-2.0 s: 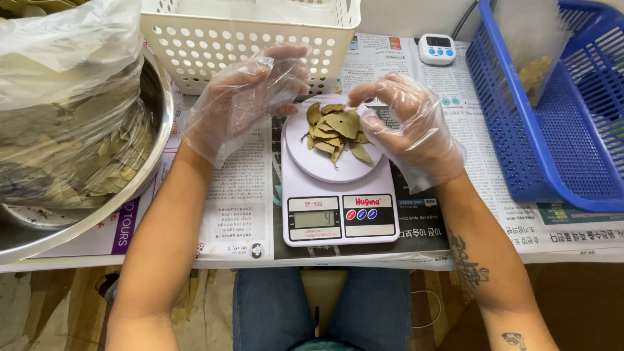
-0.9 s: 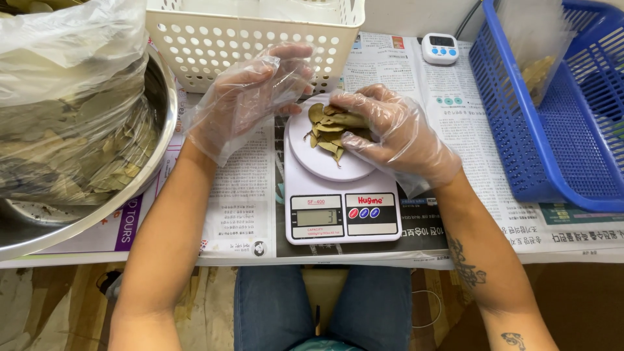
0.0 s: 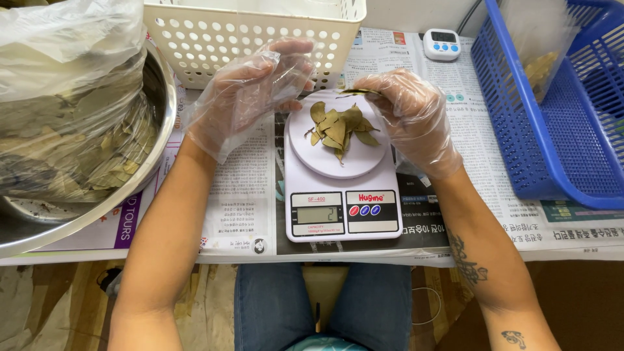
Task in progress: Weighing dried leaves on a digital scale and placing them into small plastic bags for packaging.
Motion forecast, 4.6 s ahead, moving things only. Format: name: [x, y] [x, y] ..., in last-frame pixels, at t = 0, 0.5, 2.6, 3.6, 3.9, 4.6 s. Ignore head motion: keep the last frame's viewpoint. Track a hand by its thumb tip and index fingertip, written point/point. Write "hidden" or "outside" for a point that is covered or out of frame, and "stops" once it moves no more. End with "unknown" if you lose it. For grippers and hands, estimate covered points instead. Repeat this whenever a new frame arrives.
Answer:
small clear plastic bag: [277, 82] [279, 79] [277, 81] [298, 58] [303, 80] [304, 80]
left hand: [271, 70]/[310, 48] [269, 66]/[309, 46] [280, 69]/[312, 50] [309, 75]/[312, 9] [308, 96]/[316, 41] [299, 95]/[311, 43]
right hand: [369, 88]/[357, 85] [368, 86]/[363, 81] [299, 19]/[301, 26] [336, 156]/[302, 133] [330, 130]/[319, 128] [369, 119]/[337, 100]

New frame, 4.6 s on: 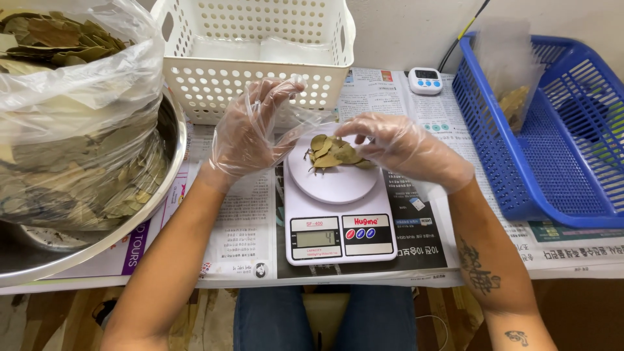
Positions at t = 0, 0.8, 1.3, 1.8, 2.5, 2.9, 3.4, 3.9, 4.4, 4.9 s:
bunch of dried bay leaves: [334, 153] [334, 153] [333, 172] [362, 178] [403, 89] [375, 101] [358, 120] [348, 127] [337, 141] [337, 145]
small clear plastic bag: [301, 117] [299, 115] [289, 115] [318, 138] [315, 130] [316, 133] [325, 132] [329, 138] [333, 141] [339, 141]
left hand: [297, 130]/[307, 86] [297, 125]/[305, 84] [290, 131]/[293, 85] [313, 145]/[327, 103] [316, 161]/[311, 102] [330, 157]/[312, 89] [329, 161]/[324, 95] [330, 158]/[325, 93] [328, 163]/[323, 94] [337, 169]/[341, 105]
right hand: [361, 150]/[332, 134] [339, 146]/[335, 139] [325, 210]/[309, 164] [371, 190]/[342, 185] [389, 96]/[400, 65] [357, 106]/[372, 92] [350, 123]/[355, 112] [336, 134]/[341, 126] [356, 131]/[354, 130] [344, 138]/[345, 121]

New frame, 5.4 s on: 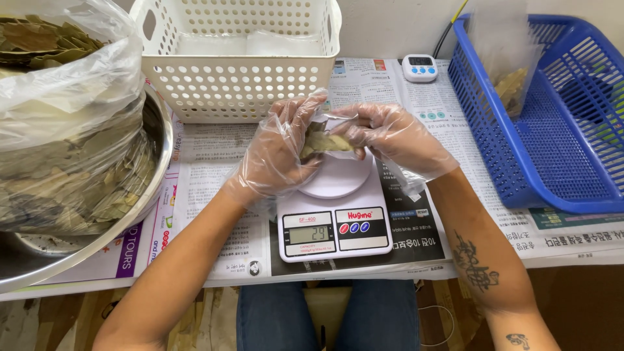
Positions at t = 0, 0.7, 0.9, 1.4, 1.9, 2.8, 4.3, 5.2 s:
bunch of dried bay leaves: [325, 141] [323, 140] [320, 142] [318, 144] [323, 138] [322, 137] [330, 149] [343, 150]
small clear plastic bag: [329, 136] [329, 136] [328, 137] [325, 139] [327, 134] [325, 136] [328, 145] [340, 146]
left hand: [332, 156]/[325, 94] [337, 160]/[332, 94] [338, 158]/[333, 96] [331, 160]/[330, 95] [325, 139]/[316, 80] [321, 140]/[301, 86] [309, 120]/[303, 104] [324, 136]/[319, 103]
right hand: [341, 135]/[330, 121] [334, 135]/[339, 122] [330, 129]/[340, 129] [321, 149]/[310, 136] [342, 129]/[338, 122] [338, 128]/[337, 117] [345, 114]/[353, 110] [336, 113]/[346, 102]

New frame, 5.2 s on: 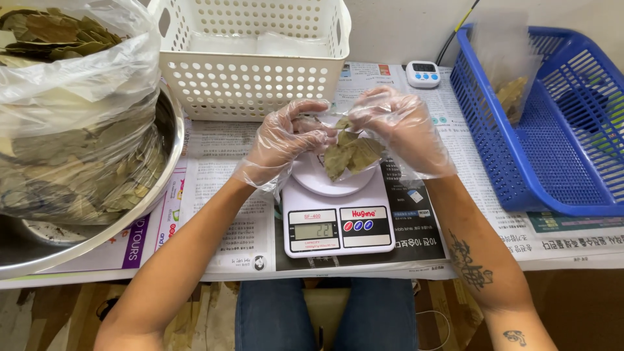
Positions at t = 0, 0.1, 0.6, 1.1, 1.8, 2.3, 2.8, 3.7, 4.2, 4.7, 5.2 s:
bunch of dried bay leaves: [349, 152] [346, 150] [338, 141] [332, 116] [328, 124] [317, 118] [315, 118] [324, 115] [327, 123] [323, 120] [322, 119]
small clear plastic bag: [346, 147] [345, 145] [340, 134] [332, 108] [329, 122] [320, 120] [318, 119] [324, 117] stops
left hand: [331, 137]/[327, 105] [331, 138]/[327, 106] [329, 128]/[321, 95] [327, 126]/[307, 79] [334, 134]/[316, 82] [332, 138]/[311, 84] [331, 138]/[310, 88] [322, 124]/[311, 95] [321, 123]/[313, 114] [314, 115]/[310, 106] [311, 120]/[306, 99]
right hand: [344, 115]/[354, 105] [338, 126]/[343, 113] [352, 137]/[353, 133] [336, 99]/[340, 91] [329, 123]/[320, 119] [313, 114]/[315, 112] [308, 119]/[314, 114] [336, 104]/[338, 104] [333, 107]/[333, 105] [337, 106]/[335, 102] [334, 104]/[338, 101]

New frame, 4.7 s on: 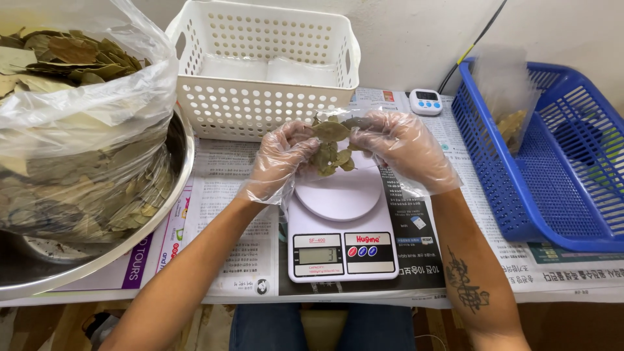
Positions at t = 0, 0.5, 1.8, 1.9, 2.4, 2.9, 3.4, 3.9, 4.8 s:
bunch of dried bay leaves: [331, 146] [330, 145] [312, 142] [312, 142] [312, 141] [311, 148] [310, 138] [316, 135] [347, 117]
small clear plastic bag: [335, 145] [336, 142] [326, 146] [327, 146] [331, 132] [312, 145] [328, 131] [330, 128] [350, 108]
few dried bay leaves: hidden hidden [358, 128] [371, 122] [318, 46] hidden hidden hidden hidden
left hand: [323, 140]/[319, 131] [320, 145]/[315, 125] [323, 138]/[310, 126] [318, 136]/[307, 125] [301, 126]/[305, 120] [298, 126]/[304, 122] [295, 122]/[299, 115] [303, 116]/[308, 106] [335, 124]/[330, 108]
right hand: [347, 134]/[344, 130] [344, 132]/[348, 129] [352, 127]/[348, 131] [364, 123]/[361, 124] [309, 53]/[300, 45] [86, 21]/outside [364, 89]/[357, 89] [348, 126]/[343, 115] [353, 120]/[349, 100]

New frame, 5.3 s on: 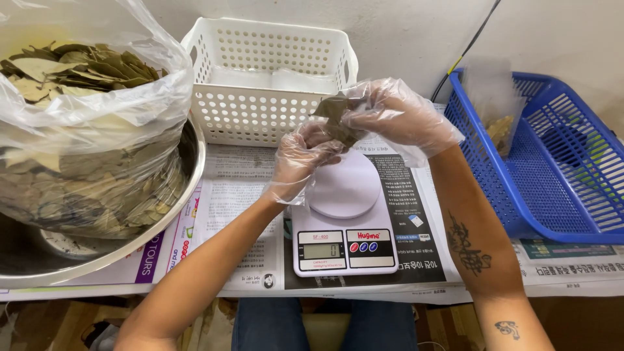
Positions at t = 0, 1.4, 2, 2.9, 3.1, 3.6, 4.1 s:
bunch of dried bay leaves: [337, 119] [347, 144] [354, 139] [344, 152] [345, 155] [354, 152] [362, 150]
small clear plastic bag: [341, 115] [350, 135] [357, 130] [346, 141] [340, 142] [356, 134] [363, 130]
left hand: [344, 144]/[336, 127] [354, 152]/[346, 139] [339, 145]/[348, 136] [341, 128]/[341, 129] [342, 118]/[337, 130] [354, 155]/[356, 132] [353, 162]/[368, 146]
right hand: [324, 122]/[336, 106] [354, 144]/[351, 134] [354, 117]/[361, 113] [348, 151]/[337, 137] [351, 159]/[340, 134] [366, 134]/[367, 129] [366, 125]/[389, 120]

